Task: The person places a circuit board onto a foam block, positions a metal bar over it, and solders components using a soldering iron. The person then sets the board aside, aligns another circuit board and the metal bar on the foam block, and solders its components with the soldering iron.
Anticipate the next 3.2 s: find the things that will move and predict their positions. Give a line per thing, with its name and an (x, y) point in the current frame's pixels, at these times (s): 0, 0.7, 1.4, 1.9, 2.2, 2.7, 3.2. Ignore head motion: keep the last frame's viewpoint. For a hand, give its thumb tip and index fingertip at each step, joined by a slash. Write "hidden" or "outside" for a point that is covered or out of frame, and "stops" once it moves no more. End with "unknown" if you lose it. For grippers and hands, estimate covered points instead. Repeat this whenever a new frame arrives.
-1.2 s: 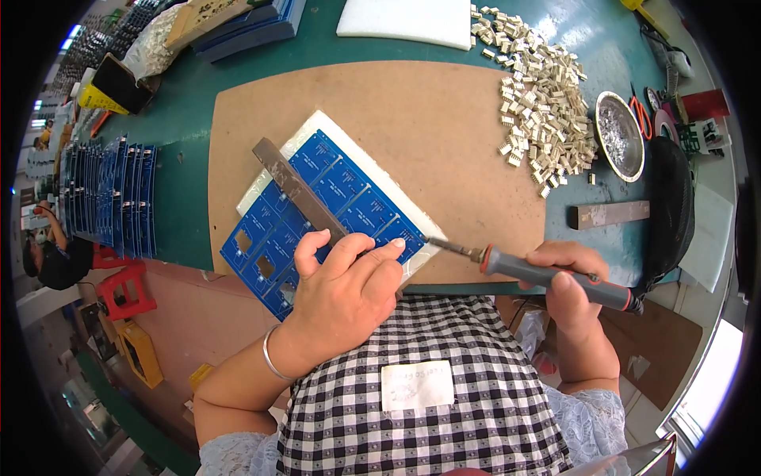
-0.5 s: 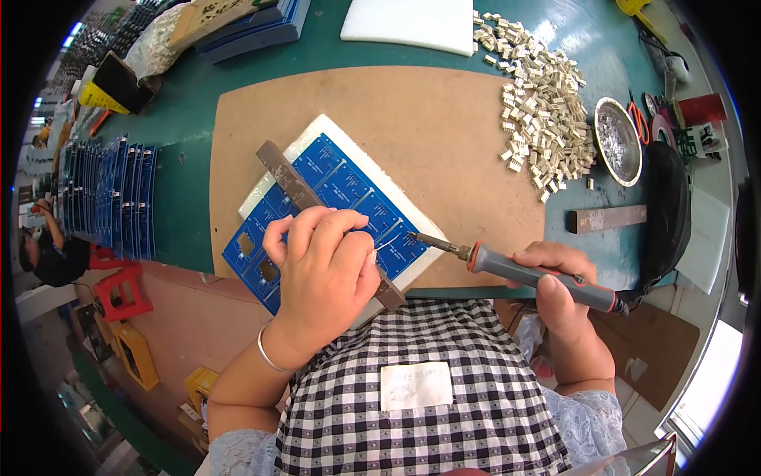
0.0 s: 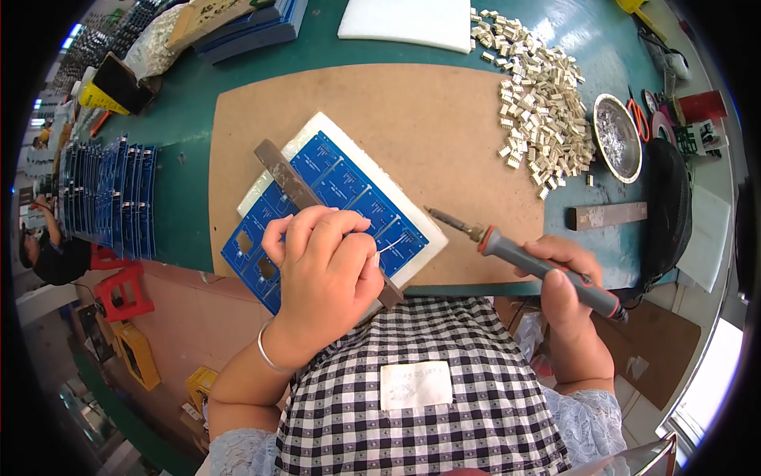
grey and red soldering iron: (529, 263) (522, 286) (517, 281) (516, 283) (516, 284) (614, 219) (633, 181)
thin solder wire: (390, 244) (399, 264) (399, 255) (407, 267) (407, 267) (407, 283) hidden
left hand: (366, 256)/(367, 254) (374, 272)/(378, 274) (377, 264)/(380, 262) (387, 289)/(393, 286) (386, 291)/(393, 285) (388, 291)/(395, 283) (206, 281)/(211, 273)
right hand: (545, 280)/(525, 251) (540, 300)/(518, 274) (535, 293)/(512, 266) (535, 293)/(513, 268) (534, 295)/(514, 272) (638, 234)/(632, 233) (637, 217)/(624, 190)

